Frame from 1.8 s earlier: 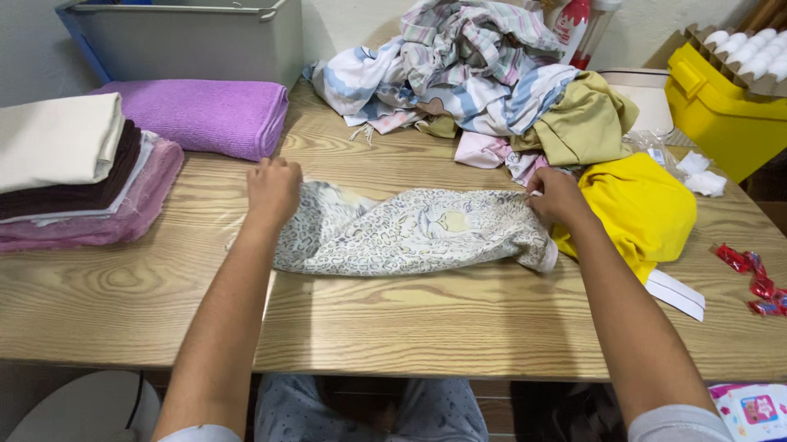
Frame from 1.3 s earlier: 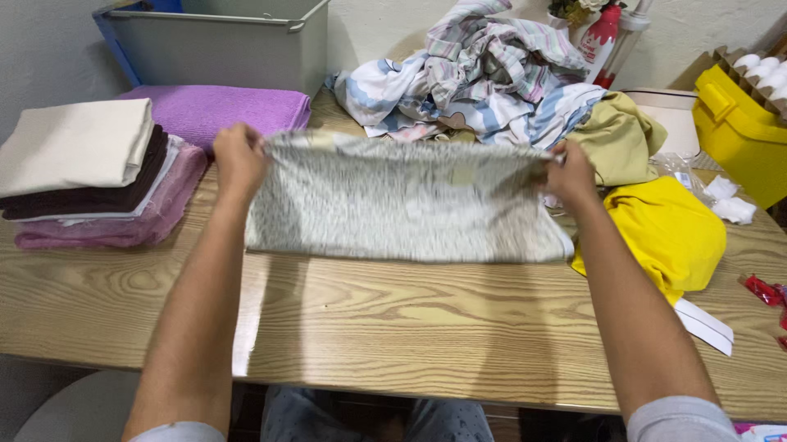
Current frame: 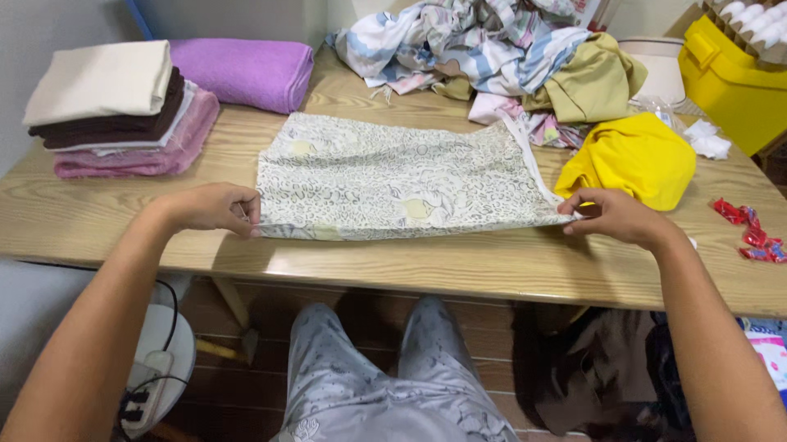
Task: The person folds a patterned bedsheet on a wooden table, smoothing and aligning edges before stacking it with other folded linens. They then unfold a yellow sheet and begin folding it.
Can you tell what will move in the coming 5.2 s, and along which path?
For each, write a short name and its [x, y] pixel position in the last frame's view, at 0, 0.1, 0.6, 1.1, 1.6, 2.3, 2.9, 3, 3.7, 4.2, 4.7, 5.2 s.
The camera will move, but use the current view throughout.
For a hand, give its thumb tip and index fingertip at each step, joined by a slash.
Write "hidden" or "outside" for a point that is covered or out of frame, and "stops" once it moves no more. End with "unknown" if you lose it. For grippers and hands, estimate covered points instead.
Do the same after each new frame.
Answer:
leopard-print pillowcase: [400, 178] [401, 182] [405, 195] [404, 190] [401, 189] [400, 203] [398, 210] [396, 211] [405, 202] [403, 207] [398, 222] [392, 226]
left hand: [254, 240]/[248, 228] [251, 249]/[246, 238] [338, 188]/[322, 169] [397, 199]/[381, 171] [388, 194]/[373, 167] [370, 218]/[354, 186] [356, 195]/[349, 170] [367, 188]/[350, 164] [382, 180]/[367, 150] [406, 195]/[362, 170] [390, 212]/[372, 176] [367, 186]/[351, 165]
right hand: [568, 232]/[563, 218] [569, 247]/[563, 230] [485, 194]/[485, 182] [429, 193]/[435, 166] [478, 184]/[490, 158] [486, 209]/[496, 178] [456, 188]/[469, 180] [435, 177]/[438, 164] [444, 178]/[451, 159] [429, 190]/[435, 164] [408, 217]/[429, 207] [423, 182]/[442, 160]

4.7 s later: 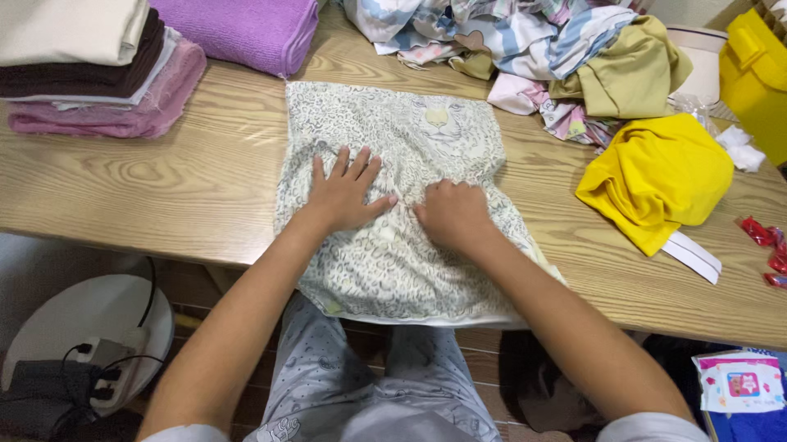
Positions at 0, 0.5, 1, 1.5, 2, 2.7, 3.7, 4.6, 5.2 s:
leopard-print pillowcase: [403, 211] [396, 214] [418, 214] [428, 217] [423, 217] [418, 219] stops
left hand: [395, 200]/[377, 156] [371, 168]/[354, 142] [390, 164]/[366, 131] [393, 164]/[363, 131] [391, 168]/[361, 134] [385, 176]/[354, 141] [381, 183]/[348, 147] [400, 151]/[388, 122] [367, 134]/[346, 108]
right hand: [415, 206]/[438, 196] [433, 168]/[454, 143] [464, 159]/[484, 135] [469, 160]/[489, 135] [466, 162]/[487, 137] [463, 169]/[483, 143] [461, 173]/[480, 147] [411, 152]/[422, 126] [442, 141]/[455, 119]

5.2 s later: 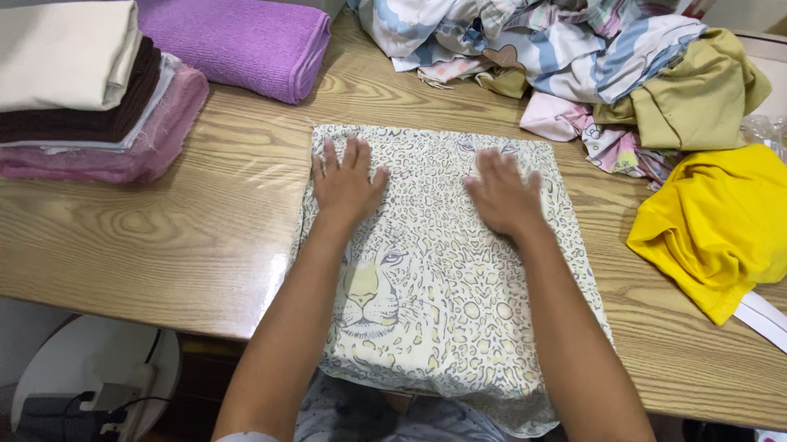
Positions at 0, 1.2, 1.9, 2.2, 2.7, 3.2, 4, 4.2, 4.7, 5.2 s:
left hand: [385, 168]/[363, 138] [405, 179]/[384, 147] [428, 186]/[414, 151] [423, 190]/[409, 157] [374, 160]/[356, 136] [424, 193]/[423, 162] [373, 168]/[359, 140] [422, 189]/[422, 155] [422, 196]/[421, 163] [364, 188]/[364, 156]
right hand: [469, 176]/[484, 148] [461, 180]/[478, 151] [447, 179]/[459, 149] [445, 182]/[461, 152] [498, 172]/[516, 148] [433, 190]/[444, 158] [498, 176]/[515, 149] [443, 187]/[453, 156] [434, 195]/[444, 162] [480, 198]/[494, 165]

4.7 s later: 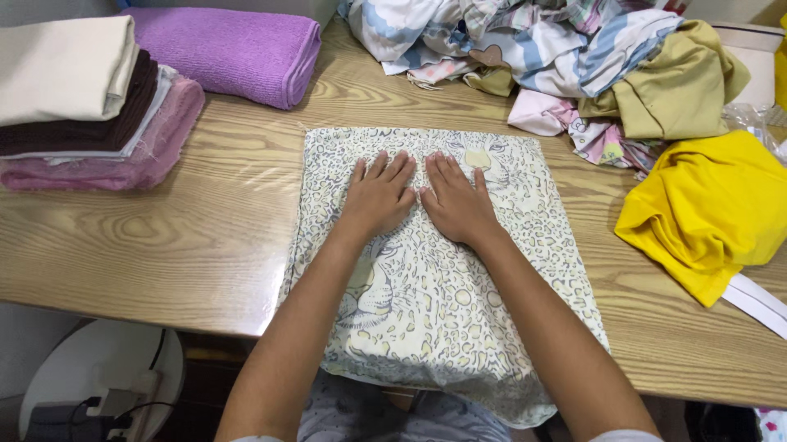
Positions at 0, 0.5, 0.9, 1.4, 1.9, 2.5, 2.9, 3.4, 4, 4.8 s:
left hand: [411, 191]/[410, 159] [355, 185]/[354, 154] [342, 187]/[341, 158] [413, 240]/[405, 203] [366, 219]/[362, 184] [369, 197]/[365, 166] [381, 197]/[378, 171] [400, 224]/[398, 191] [352, 220]/[346, 186] [351, 213]/[344, 179]
right hand: [423, 189]/[431, 157] [468, 190]/[480, 159] [511, 196]/[526, 166] [420, 232]/[429, 195] [493, 210]/[508, 176] [494, 191]/[507, 160] [460, 199]/[469, 167] [455, 220]/[465, 184] [503, 217]/[519, 184] [498, 209]/[512, 176]

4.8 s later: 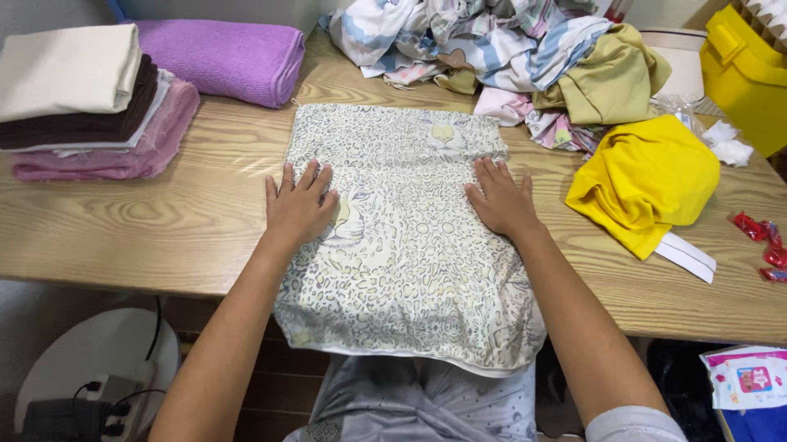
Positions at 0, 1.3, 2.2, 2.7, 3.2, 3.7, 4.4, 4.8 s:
leopard-print pillowcase: [403, 231] [403, 223] [403, 225] [400, 228] [402, 228] [391, 226] [389, 215] [388, 210]
left hand: [334, 194]/[327, 166] [362, 194]/[361, 166] [353, 189]/[340, 167] [364, 198]/[359, 170] [340, 202]/[336, 173] [327, 189]/[321, 163] [385, 205]/[376, 173] [388, 197]/[376, 166]
right hand: [467, 187]/[479, 159] [419, 191]/[430, 161] [441, 190]/[454, 159] [426, 194]/[441, 164] [467, 198]/[483, 169] [449, 179]/[463, 153] [415, 199]/[429, 172] [408, 194]/[421, 161]

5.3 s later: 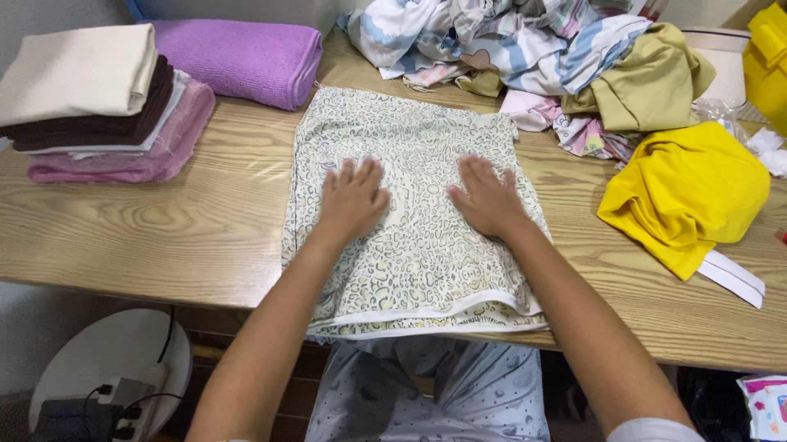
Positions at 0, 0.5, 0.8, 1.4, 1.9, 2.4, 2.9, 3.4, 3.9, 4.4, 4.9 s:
left hand: [385, 190]/[377, 160] [325, 193]/[317, 163] [354, 191]/[342, 166] [387, 195]/[381, 166] [385, 185]/[381, 156] [384, 185]/[379, 156] [366, 196]/[359, 163] [366, 201]/[353, 174] [401, 205]/[397, 174] [378, 190]/[374, 160] [332, 194]/[327, 165]
right hand: [450, 189]/[463, 158] [512, 194]/[528, 166] [487, 183]/[502, 156] [436, 194]/[448, 161] [468, 178]/[484, 148] [467, 179]/[484, 149] [472, 188]/[488, 158] [469, 195]/[491, 162] [420, 203]/[434, 167] [443, 189]/[457, 157] [487, 197]/[506, 165]

